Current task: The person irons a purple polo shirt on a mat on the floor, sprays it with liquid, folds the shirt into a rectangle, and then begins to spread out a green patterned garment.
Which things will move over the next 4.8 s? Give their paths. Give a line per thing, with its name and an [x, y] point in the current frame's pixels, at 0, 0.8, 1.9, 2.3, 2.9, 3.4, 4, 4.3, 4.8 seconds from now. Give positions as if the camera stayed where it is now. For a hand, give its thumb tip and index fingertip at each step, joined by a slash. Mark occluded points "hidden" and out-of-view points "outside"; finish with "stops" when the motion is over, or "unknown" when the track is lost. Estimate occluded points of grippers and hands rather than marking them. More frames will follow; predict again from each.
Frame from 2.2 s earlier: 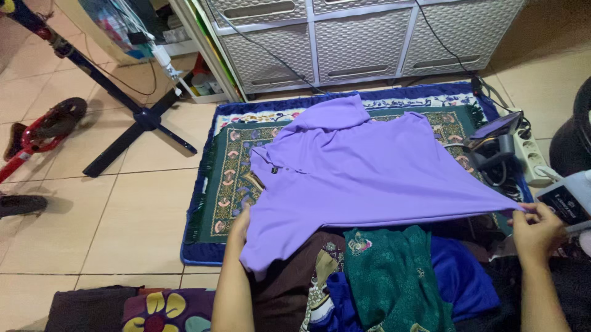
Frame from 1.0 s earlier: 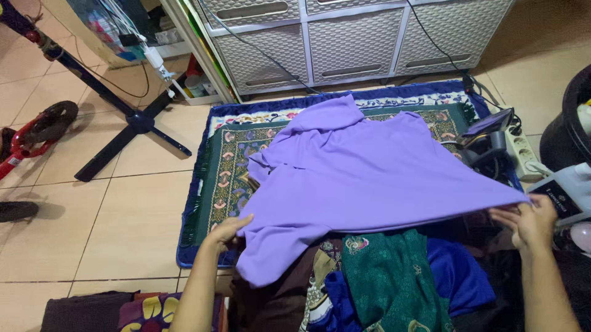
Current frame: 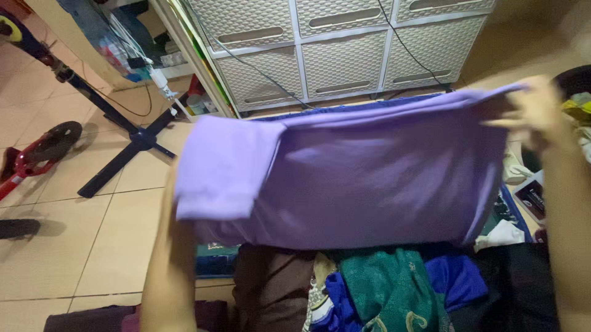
purple polo shirt: [351, 175] [358, 174] [349, 175] [327, 170] [294, 66] [330, 156] [333, 152] [337, 166] [344, 222]
left hand: [171, 117]/[185, 118] [311, 153]/[311, 155] [137, 207]/[156, 185] [77, 146]/[97, 138] [82, 56]/[97, 39] [242, 228]/[234, 227] [216, 233]/[217, 227] [205, 250]/[206, 243] [192, 228]/[200, 223]
right hand: [500, 98]/[497, 96] [489, 195]/[479, 196] [575, 167]/[575, 164] [555, 44]/[553, 31] [533, 23]/[521, 13] [424, 188]/[425, 187] [452, 187]/[445, 182] [476, 198]/[469, 192] [480, 233]/[483, 226]

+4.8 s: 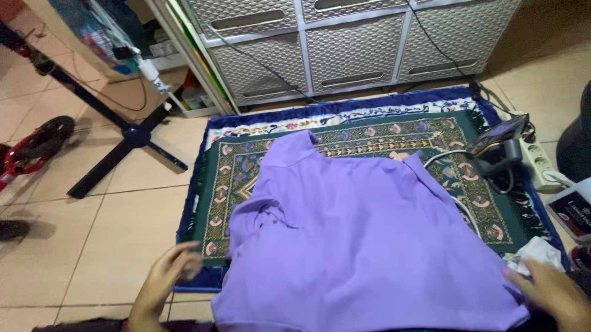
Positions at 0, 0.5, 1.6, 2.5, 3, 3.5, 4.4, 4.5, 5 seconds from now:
purple polo shirt: [356, 242] [351, 228] [351, 226] [355, 221] [331, 163] [335, 182] [347, 187] [348, 183] [341, 187]
left hand: [187, 256]/[196, 247] [274, 182]/[262, 183] [263, 176]/[263, 183] [195, 202]/[206, 202] [210, 86]/[207, 81] [250, 178]/[231, 174] [253, 238]/[242, 239] [253, 232]/[243, 236] [225, 207]/[217, 208]
right hand: [516, 268]/[520, 258] [403, 168]/[417, 165] [412, 175]/[418, 171] [513, 166]/[511, 156] [483, 66]/[488, 61] [427, 182]/[437, 176] [465, 215]/[481, 209] [464, 222]/[480, 217] [466, 230]/[483, 221]

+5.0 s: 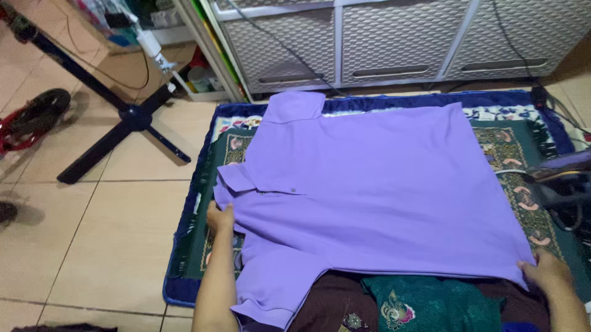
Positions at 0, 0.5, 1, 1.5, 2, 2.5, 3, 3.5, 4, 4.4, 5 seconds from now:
green patterned garment: [434, 304] [434, 304] [434, 304] [434, 304] [434, 304] [434, 304] [434, 304] [434, 304] [434, 304] outside outside
left hand: [230, 203]/[221, 203] [235, 200]/[223, 190] [260, 200]/[259, 199] [258, 194]/[256, 197] [257, 195]/[257, 196] [257, 192]/[256, 196] [255, 192]/[254, 194] [237, 212]/[230, 219] [242, 263]/[230, 267] [247, 251]/[238, 239] outside
right hand: [510, 259]/[531, 250] [437, 231]/[441, 215] [257, 196]/[257, 192] [267, 190]/[268, 187] [267, 192]/[268, 194] [262, 191]/[265, 191] [265, 189]/[267, 189] [312, 206]/[310, 198] [427, 284]/[428, 271] [454, 299]/[456, 276] outside

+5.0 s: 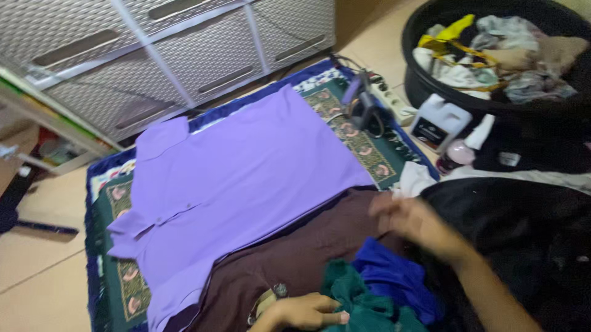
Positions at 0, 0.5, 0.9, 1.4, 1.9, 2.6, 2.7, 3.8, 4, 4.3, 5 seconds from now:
pink spray bottle with white trigger: [459, 152] [453, 144] [368, 176] [227, 230] [238, 232] [303, 190] [306, 190] [368, 171] [382, 177] [396, 200] [391, 141]
green patterned garment: [365, 300] [327, 286] stops
left hand: [346, 315]/[334, 313] [226, 235]/[229, 234] [85, 278]/[101, 262] [97, 295]/[114, 261] [108, 300]/[125, 270] [110, 294]/[130, 266] [110, 294]/[130, 265] [100, 293]/[118, 262] stops
right hand: [399, 222]/[392, 216] [454, 117]/[478, 111] unknown

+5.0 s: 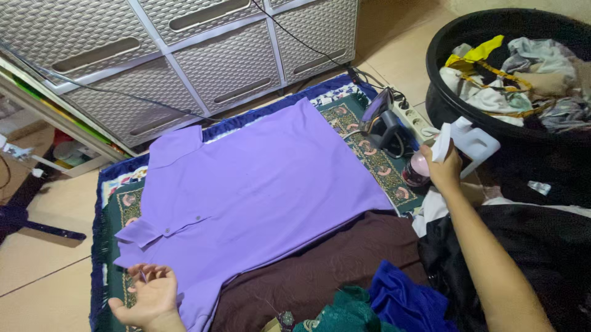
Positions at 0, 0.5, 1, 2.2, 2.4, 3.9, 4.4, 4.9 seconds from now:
purple and grey clothes iron: [382, 122] [382, 122] [356, 123] [199, 257] [196, 264] [190, 268] [290, 239] [344, 202]
left hand: [108, 301]/[131, 271] [108, 297]/[134, 263] [91, 301]/[126, 262] [169, 300]/[154, 303] [152, 279]/[139, 288] outside [100, 319]/[110, 314] [146, 251]/[153, 245]
right hand: [420, 149]/[437, 138] [373, 145]/[401, 119] [354, 142]/[365, 133] [166, 269]/[176, 252] [165, 272]/[175, 258] [156, 287]/[165, 269] [273, 254]/[276, 238] [324, 209]/[329, 197]

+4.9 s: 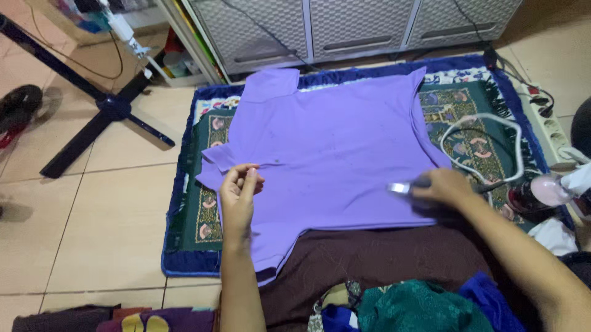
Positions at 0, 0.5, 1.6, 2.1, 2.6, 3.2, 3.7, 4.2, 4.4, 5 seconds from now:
purple and grey clothes iron: [429, 196] [394, 174] [292, 139] [270, 120] [251, 126] [304, 125] [335, 117] [365, 150] [449, 143] [409, 148]
left hand: [251, 168]/[256, 165] [256, 130]/[269, 131] [176, 164]/[186, 144] [175, 165]/[184, 145] [178, 163]/[188, 145] [198, 145]/[212, 126] [229, 132]/[248, 114] stops
right hand: [409, 194]/[416, 184] [371, 171]/[384, 161] [270, 139]/[284, 130] [245, 116]/[256, 111] [224, 126]/[237, 121] [287, 122]/[297, 117] [316, 116]/[327, 106] [352, 137]/[360, 132] [435, 125]/[456, 121] [393, 141]/[407, 135]

